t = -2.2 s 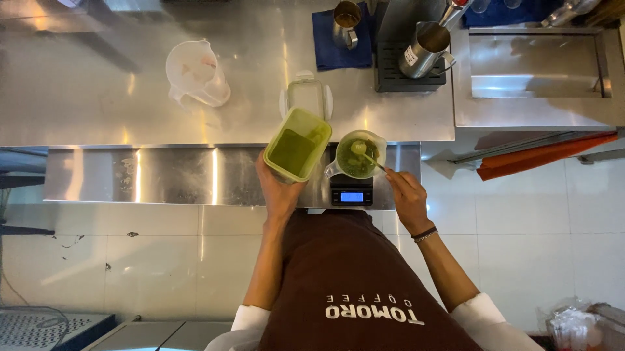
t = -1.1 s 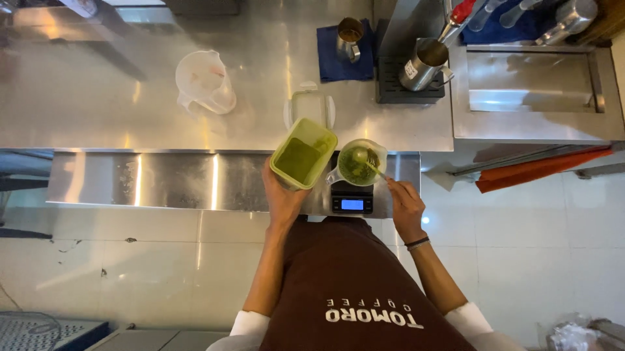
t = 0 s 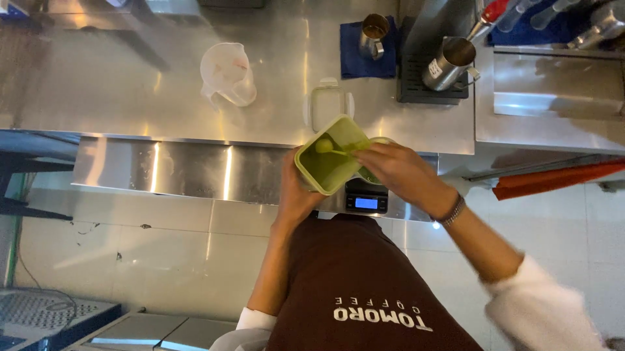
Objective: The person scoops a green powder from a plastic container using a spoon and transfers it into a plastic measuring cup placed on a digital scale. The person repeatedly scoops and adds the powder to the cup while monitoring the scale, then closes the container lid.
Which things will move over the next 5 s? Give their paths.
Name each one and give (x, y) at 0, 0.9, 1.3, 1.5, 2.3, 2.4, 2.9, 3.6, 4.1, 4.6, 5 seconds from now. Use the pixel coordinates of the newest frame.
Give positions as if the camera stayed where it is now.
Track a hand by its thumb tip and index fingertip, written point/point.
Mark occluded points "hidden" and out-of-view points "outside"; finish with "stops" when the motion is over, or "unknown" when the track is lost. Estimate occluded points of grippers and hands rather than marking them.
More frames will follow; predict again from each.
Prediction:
plastic container of green powder: (332, 156) (337, 158) (333, 157) (329, 153) (326, 143) (328, 142) (318, 146) (309, 152) (310, 149) (314, 150) (329, 157)
small measuring spoon: (338, 152) (345, 154) (330, 168) (333, 165) (343, 151) (348, 149) (404, 157) (388, 169) (389, 169) (404, 154) (336, 159)
left hand: (338, 190)/(304, 147) (340, 187)/(310, 150) (341, 187)/(309, 153) (334, 182)/(301, 151) (336, 175)/(298, 137) (335, 175)/(298, 136) (328, 179)/(292, 141) (324, 181)/(281, 148) (325, 179)/(280, 145) (324, 182)/(284, 145) (333, 192)/(303, 145)
right hand: (359, 162)/(348, 158) (367, 166)/(371, 170) (331, 168)/(346, 180) (321, 176)/(341, 192) (369, 157)/(364, 156) (376, 158)/(371, 157) (431, 178)/(425, 174) (406, 191)/(402, 185) (407, 191)/(403, 185) (427, 178)/(421, 179) (358, 165)/(354, 163)

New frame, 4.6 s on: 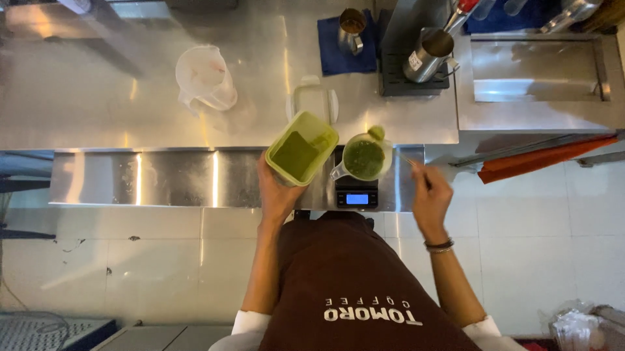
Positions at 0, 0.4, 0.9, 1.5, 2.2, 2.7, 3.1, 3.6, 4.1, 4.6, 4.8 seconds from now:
plastic container of green powder: (302, 149) (317, 156) (313, 157) (317, 151) (315, 141) (316, 131) (306, 140) (303, 143) (303, 143) (304, 144) (307, 146)
small measuring spoon: (392, 146) (325, 157) (316, 155) (321, 153) (327, 150) (364, 134) (382, 158) (377, 161) (375, 160) (387, 158) (383, 149)
left hand: (314, 180)/(271, 146) (324, 191)/(290, 145) (323, 188)/(288, 154) (325, 183)/(290, 148) (324, 172)/(286, 134) (325, 166)/(287, 126) (319, 170)/(276, 135) (317, 174)/(272, 139) (318, 171)/(272, 138) (317, 177)/(273, 140) (318, 180)/(276, 140)
right hand: (416, 169)/(411, 171) (347, 161)/(343, 160) (323, 167)/(338, 178) (308, 167)/(323, 184) (347, 149)/(348, 162) (396, 140)/(388, 148) (402, 170)/(399, 170) (394, 179)/(390, 172) (394, 182)/(389, 174) (414, 176)/(404, 173) (417, 165)/(410, 165)

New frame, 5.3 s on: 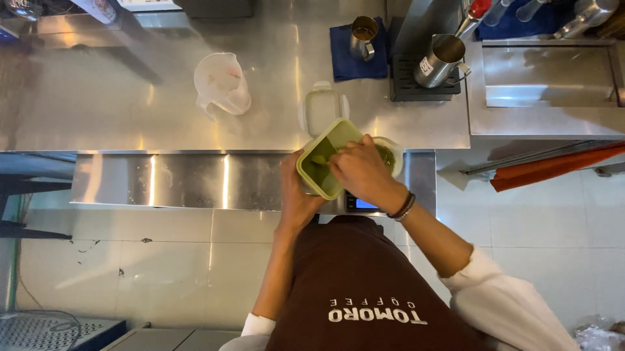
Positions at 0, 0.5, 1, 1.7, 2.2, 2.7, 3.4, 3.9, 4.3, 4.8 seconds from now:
plastic container of green powder: (328, 158) (328, 154) (330, 152) (321, 145) (308, 150) (311, 153) (319, 156) (335, 167) (336, 163) (330, 157)
small measuring spoon: (324, 162) (316, 170) (329, 159) (387, 141) (390, 160) (388, 165) (390, 155) (340, 165) (330, 167) (317, 170)
left hand: (338, 188)/(302, 149) (335, 185)/(300, 150) (337, 182)/(299, 148) (329, 178)/(293, 141) (322, 181)/(281, 149) (325, 182)/(281, 150) (330, 188)/(287, 150) (342, 197)/(309, 158) (342, 193)/(309, 160) (337, 186)/(301, 157)
right hand: (327, 164)/(336, 174) (325, 160)/(321, 166) (355, 158)/(347, 161) (422, 147)/(411, 150) (405, 176)/(401, 170) (405, 186)/(401, 180) (422, 168)/(414, 165) (346, 171)/(356, 176) (326, 177)/(330, 188) (337, 166)/(329, 163)

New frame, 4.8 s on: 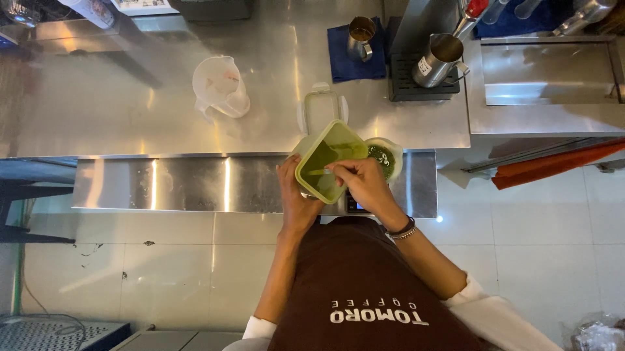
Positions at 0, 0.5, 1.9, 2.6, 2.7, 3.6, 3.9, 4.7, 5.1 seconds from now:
plastic container of green powder: (329, 159) (328, 155) (309, 157) (319, 167) (325, 169) (339, 169) (340, 162) (330, 155) (317, 159)
small measuring spoon: (315, 173) (330, 164) (385, 170) (391, 157) (362, 166) (336, 175) (329, 178) (407, 147) (387, 162)
left hand: (336, 188)/(300, 160) (335, 185)/(298, 153) (323, 186)/(282, 156) (332, 198)/(288, 161) (338, 199)/(295, 161) (344, 194)/(311, 170) (346, 189)/(311, 165) (339, 183)/(300, 153) (332, 187)/(288, 159)
right hand: (335, 168)/(327, 165) (357, 165)/(349, 159) (403, 191)/(398, 184) (426, 167)/(418, 164) (395, 166)/(387, 164) (327, 180)/(326, 186) (338, 168)/(333, 168) (445, 144)/(435, 144) (400, 170)/(398, 169)

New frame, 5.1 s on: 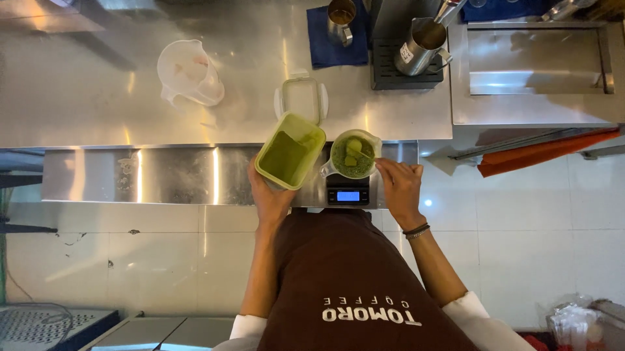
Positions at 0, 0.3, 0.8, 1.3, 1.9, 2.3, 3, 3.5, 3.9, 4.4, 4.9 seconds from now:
plastic container of green powder: (290, 152) (290, 152) (293, 154) (307, 156) (309, 150) (311, 150) (308, 144) (297, 144) (295, 143) (295, 146) (304, 150)
small measuring spoon: (363, 154) (361, 157) (375, 155) (324, 151) (304, 160) (293, 165) (328, 146) (380, 147) (362, 161) (366, 161) (357, 141)
left hand: (306, 180)/(258, 152) (307, 180)/(258, 151) (310, 183)/(263, 153) (317, 188)/(274, 150) (319, 181)/(277, 153) (321, 180)/(279, 152) (316, 176)/(275, 140) (308, 177)/(266, 141) (310, 177)/(265, 141) (310, 178)/(266, 142) (316, 185)/(273, 144)
right hand: (376, 163)/(374, 162) (377, 176)/(372, 173) (404, 169)/(396, 165) (350, 152)/(345, 149) (293, 156)/(292, 157) (302, 155)/(296, 152) (358, 138)/(350, 134) (401, 158)/(397, 154) (375, 181)/(370, 178) (379, 184)/(375, 180) (389, 153)/(388, 145)

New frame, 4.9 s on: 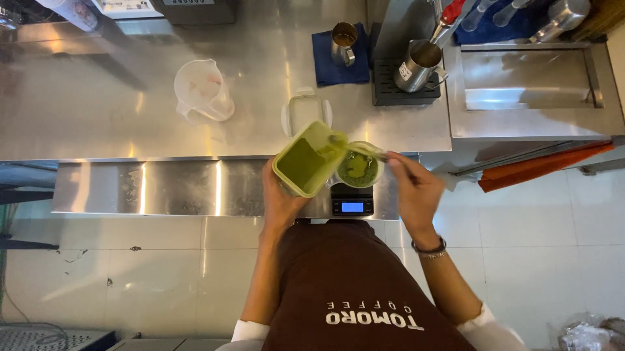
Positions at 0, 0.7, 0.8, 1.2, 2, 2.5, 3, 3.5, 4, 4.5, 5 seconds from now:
plastic container of green powder: (310, 159) (310, 148) (310, 143) (316, 137) (313, 149) (302, 155) stops
small measuring spoon: (359, 149) (304, 156) (299, 156) (306, 154) (322, 149) (379, 146) (367, 168) (369, 168) (367, 171) (371, 166) (371, 167)
left hand: (321, 192)/(280, 153) (321, 179)/(281, 148) (323, 177)/(282, 144) (324, 170)/(285, 140) (322, 179)/(283, 148) (314, 184)/(274, 155) (313, 186)/(268, 159) (316, 186)/(269, 157) (314, 184)/(268, 156) stops
right hand: (390, 160)/(389, 153) (304, 166)/(307, 162) (301, 161)/(302, 158) (297, 154)/(296, 158) (344, 138)/(339, 137) (413, 143)/(407, 137) (377, 184)/(374, 180) (381, 192)/(377, 188) (379, 191)/(376, 187) (398, 172)/(395, 168) (389, 182)/(384, 179)

